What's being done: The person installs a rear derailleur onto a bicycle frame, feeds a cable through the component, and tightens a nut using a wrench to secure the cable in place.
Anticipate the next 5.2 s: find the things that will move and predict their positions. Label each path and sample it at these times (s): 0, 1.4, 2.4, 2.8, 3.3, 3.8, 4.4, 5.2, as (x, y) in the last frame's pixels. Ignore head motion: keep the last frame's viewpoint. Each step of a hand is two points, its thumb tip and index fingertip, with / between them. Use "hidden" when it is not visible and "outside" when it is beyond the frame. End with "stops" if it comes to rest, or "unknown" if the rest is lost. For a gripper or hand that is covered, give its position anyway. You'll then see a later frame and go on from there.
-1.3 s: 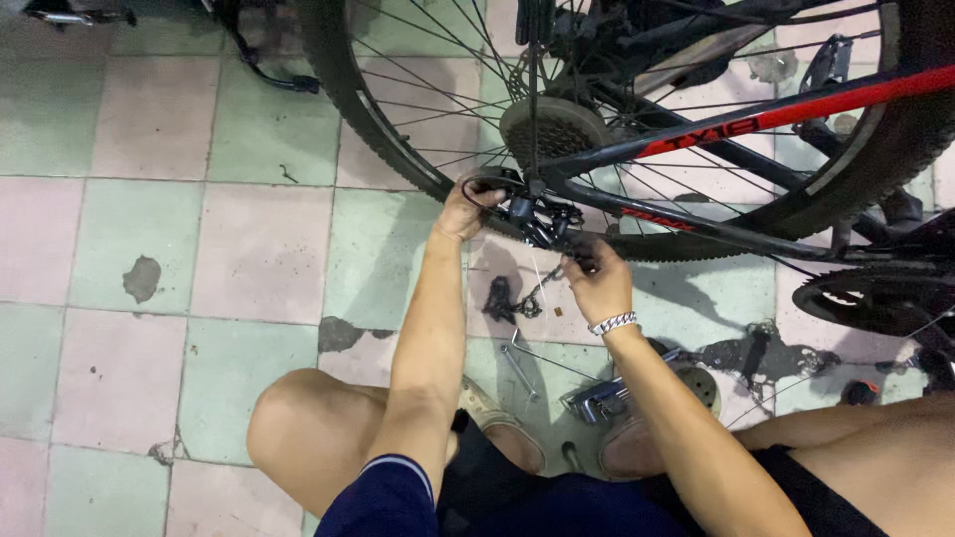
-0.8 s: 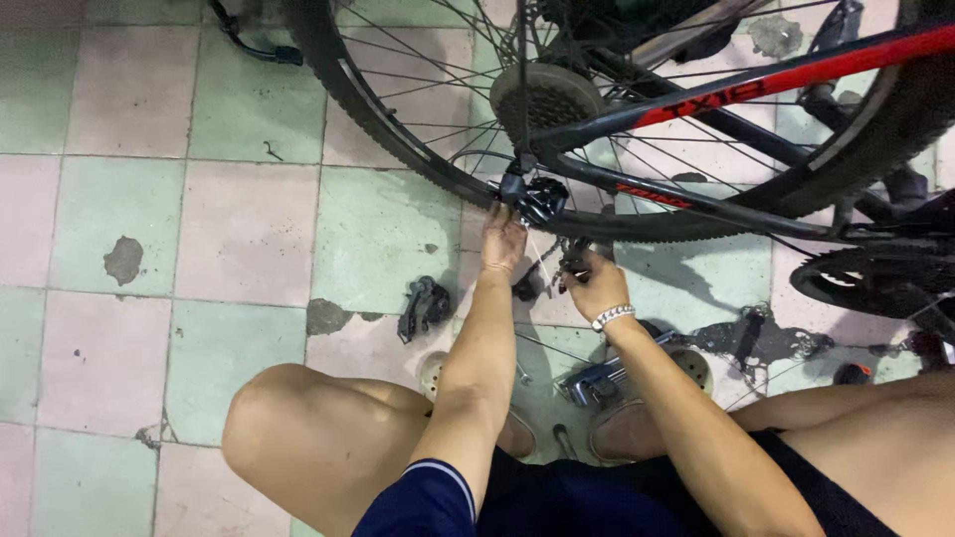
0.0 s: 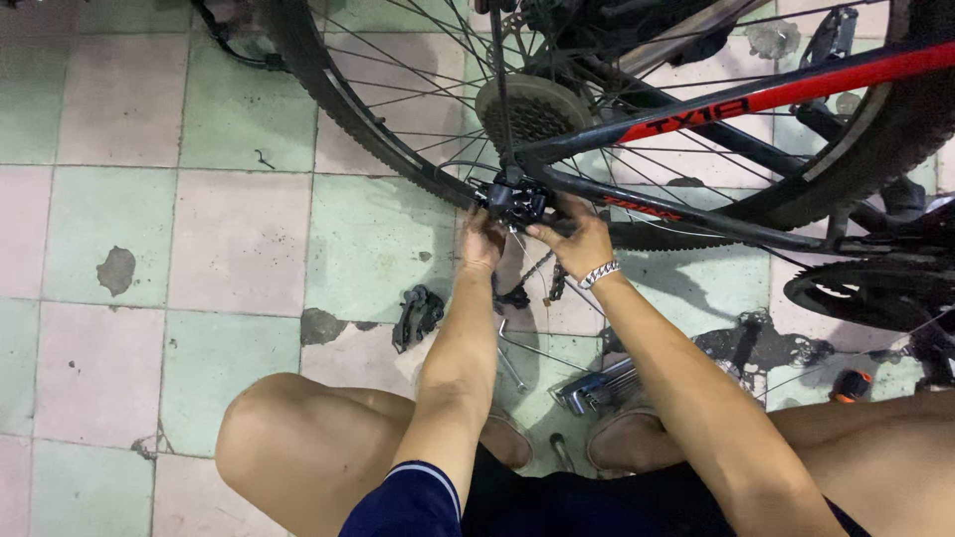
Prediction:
left hand: (487, 209)/(480, 193) (459, 215)/(461, 208) (546, 213)/(520, 202) (547, 214)/(515, 204) (558, 221)/(529, 208) (559, 218)/(507, 204) (457, 186)/(447, 157) (498, 233)/(507, 237)
right hand: (529, 233)/(558, 194) (579, 248)/(593, 220) (571, 261)/(576, 252) (572, 264)/(575, 255) (571, 264)/(572, 256) (569, 267)/(571, 260) (571, 265)/(573, 257) (606, 300)/(616, 286)

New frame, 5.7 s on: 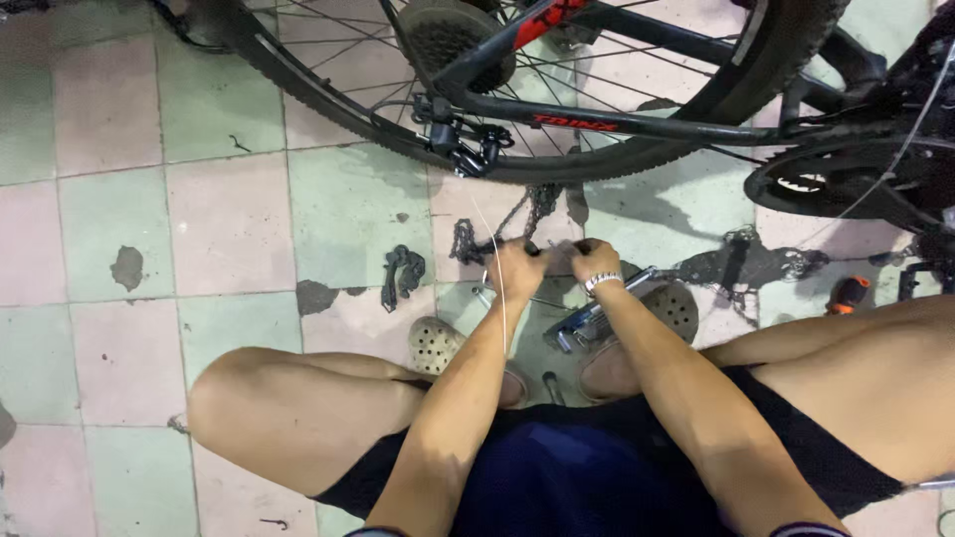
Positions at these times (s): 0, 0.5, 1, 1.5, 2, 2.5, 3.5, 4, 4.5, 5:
bicycle chain: (525, 221) (532, 222) (576, 252) (655, 262) (692, 267) (659, 244) (772, 299) outside outside outside
left hand: (546, 254)/(530, 252) (562, 268)/(535, 252) (544, 267)/(533, 244) (610, 278)/(607, 257) (649, 249)/(628, 232) (605, 238)/(594, 221) outside outside (803, 77)/(804, 52) (827, 87)/(811, 69)
right hand: (569, 248)/(577, 248) (560, 242)/(559, 249) (643, 251)/(653, 238) (824, 252)/(837, 230) (850, 329)/(850, 291) (799, 308)/(794, 292) outside outside outside outside

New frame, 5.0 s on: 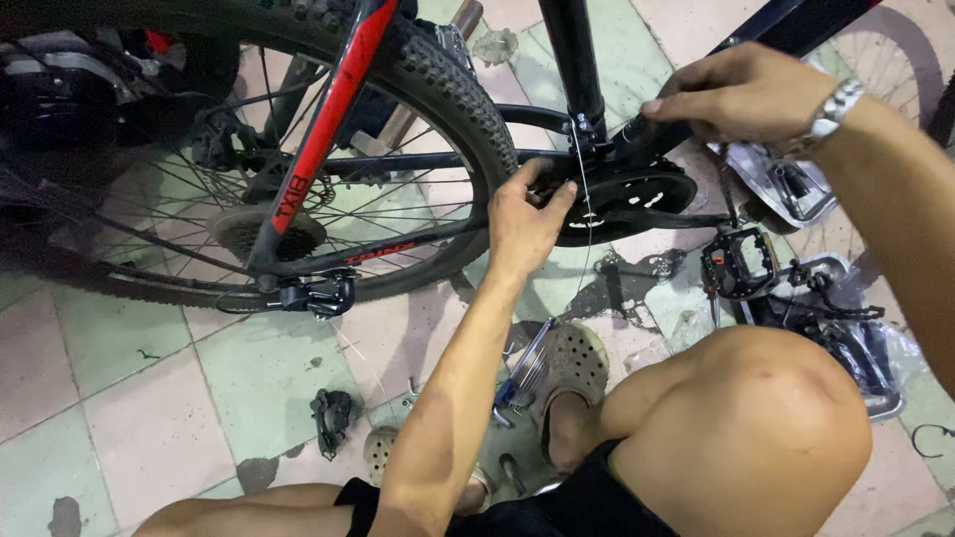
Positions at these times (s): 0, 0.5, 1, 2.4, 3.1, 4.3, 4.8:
bicycle chain: (722, 176) (738, 169) (694, 192) (643, 160) (648, 183) (669, 226) (649, 226)
left hand: (573, 186)/(561, 170) (574, 185)/(559, 169) (578, 182)/(565, 171) (546, 179)/(553, 155) (517, 213)/(524, 178) (505, 230)/(487, 216) (477, 247)/(460, 233)
right hand: (653, 112)/(664, 116) (677, 96)/(709, 92) (627, 124)/(630, 132) (679, 166)/(672, 127) (713, 178)/(708, 183) (756, 326)/(768, 314) (783, 301)/(778, 314)

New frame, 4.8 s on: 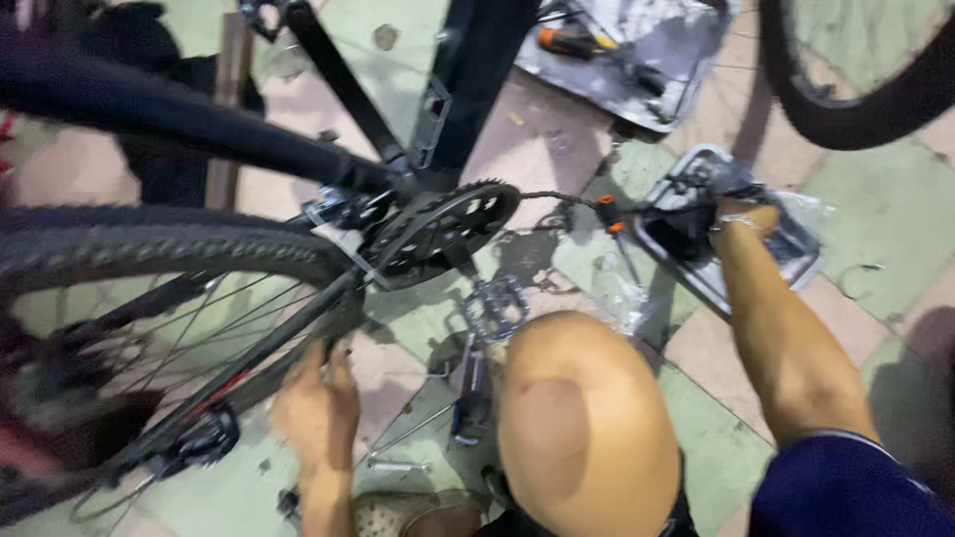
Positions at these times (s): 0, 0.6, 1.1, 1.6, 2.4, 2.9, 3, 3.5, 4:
bicycle chain: (537, 195) (468, 178) (470, 174) (591, 115) (580, 118) (589, 121) (611, 126) (667, 110) (644, 130)
left hand: (341, 345)/(319, 337) (273, 480)/(274, 481) (317, 482)/(317, 484) (597, 163)/(560, 133) (571, 106)/(558, 78) (587, 158)/(571, 135) (578, 181)/(567, 155) (671, 152)/(651, 76) (667, 102)/(652, 65)
right hand: (730, 184)/(730, 198) outside (626, 48)/(632, 41) (603, 137)/(614, 122) (614, 139)/(630, 115) (596, 110)/(602, 88) (634, 72)/(647, 60) (697, 93)/(704, 52) (638, 178)/(635, 129)

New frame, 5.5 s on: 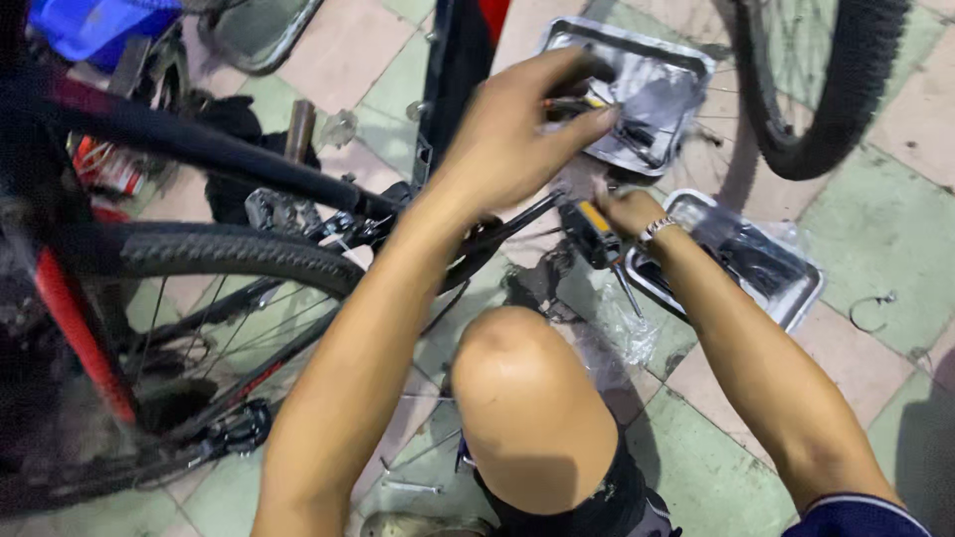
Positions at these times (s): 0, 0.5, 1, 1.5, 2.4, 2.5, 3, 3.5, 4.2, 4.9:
bicycle chain: (515, 216) (475, 224) (457, 246) (440, 258) (418, 254) (423, 255) (427, 268) (389, 272) (286, 358) (304, 365)
left hand: (610, 119)/(603, 69) (414, 334)/(394, 320) (400, 324)/(398, 320) (340, 312)/(335, 302) (333, 316)/(328, 305) (334, 319)/(328, 310) (343, 326)/(339, 315) (349, 325)/(331, 311) (94, 442)/(142, 405) (176, 417)/(209, 396)
right hand: (602, 179)/(609, 210) (538, 192)/(535, 184) (510, 210)/(502, 194) (516, 221)/(521, 228) (498, 210)/(496, 210) (498, 211)/(510, 209) (522, 222)/(525, 222) (410, 376)/(397, 335) (240, 356)/(224, 363) (223, 361)/(205, 388)

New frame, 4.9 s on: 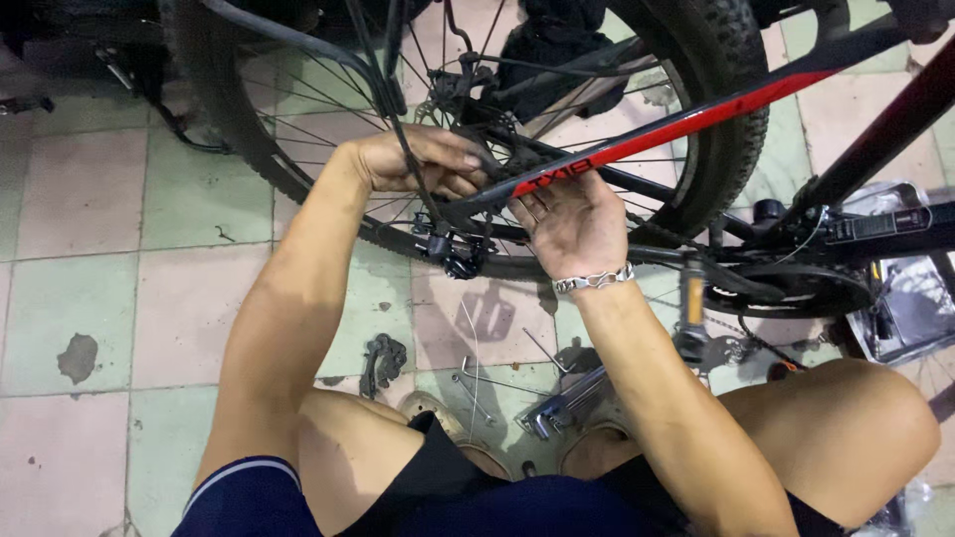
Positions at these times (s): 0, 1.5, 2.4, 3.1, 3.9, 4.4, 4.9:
bicycle chain: (657, 231) (625, 216) (614, 210) (632, 205) (608, 182) (598, 185) (596, 185)
black rear derailleur: (452, 246) (452, 246) (452, 246) (452, 246) (466, 221) (458, 224) (451, 228)
left hand: (473, 161)/(491, 170) (424, 131)/(413, 109) (360, 155)/(346, 120) (409, 181)/(401, 168) (413, 193)/(433, 190) (413, 203)/(446, 197) (410, 209)/(418, 192)
right hand: (588, 162)/(555, 167) (538, 172)/(528, 181) (532, 181)/(523, 178) (536, 171)/(521, 171) (525, 221)/(526, 212) (501, 201)/(507, 196) (502, 225)/(508, 220)

